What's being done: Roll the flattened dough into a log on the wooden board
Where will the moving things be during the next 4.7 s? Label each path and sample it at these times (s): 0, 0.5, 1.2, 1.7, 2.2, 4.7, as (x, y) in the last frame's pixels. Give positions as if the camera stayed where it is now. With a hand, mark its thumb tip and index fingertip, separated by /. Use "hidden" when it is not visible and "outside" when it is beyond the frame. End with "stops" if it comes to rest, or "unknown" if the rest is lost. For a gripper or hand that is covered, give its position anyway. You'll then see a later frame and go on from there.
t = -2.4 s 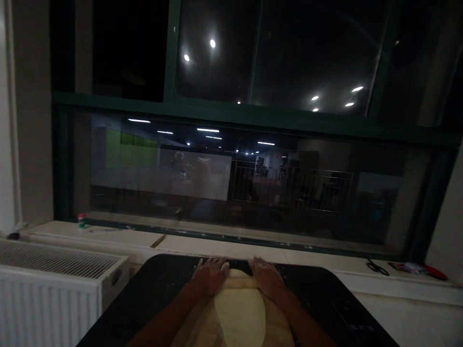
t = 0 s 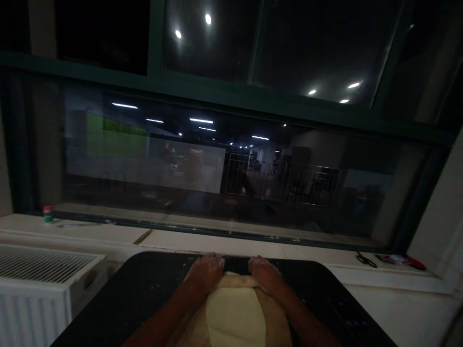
wooden rolling pin: (237, 281) (243, 313) (244, 288) (242, 318) (245, 326) (238, 283)
left hand: (220, 264)/(222, 265) (214, 318)/(226, 295) (229, 267)/(233, 257) (217, 314)/(230, 295) (219, 322)/(232, 302) (220, 267)/(223, 255)
right hand: (253, 267)/(249, 268) (269, 331)/(262, 304) (258, 267)/(254, 268) (268, 330)/(260, 305) (268, 329)/(259, 303) (254, 260)/(247, 253)

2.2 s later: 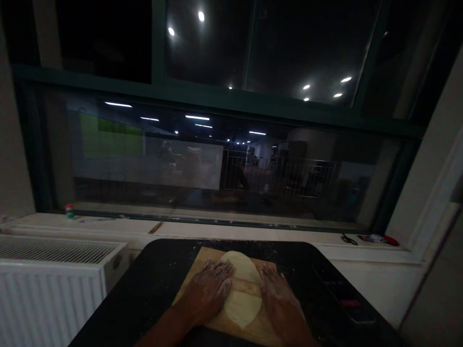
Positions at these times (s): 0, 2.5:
wooden rolling pin: (246, 286) (239, 260)
left hand: (225, 283)/(235, 270) (224, 247)/(226, 239)
right hand: (263, 288)/(256, 273) (252, 241)/(246, 237)

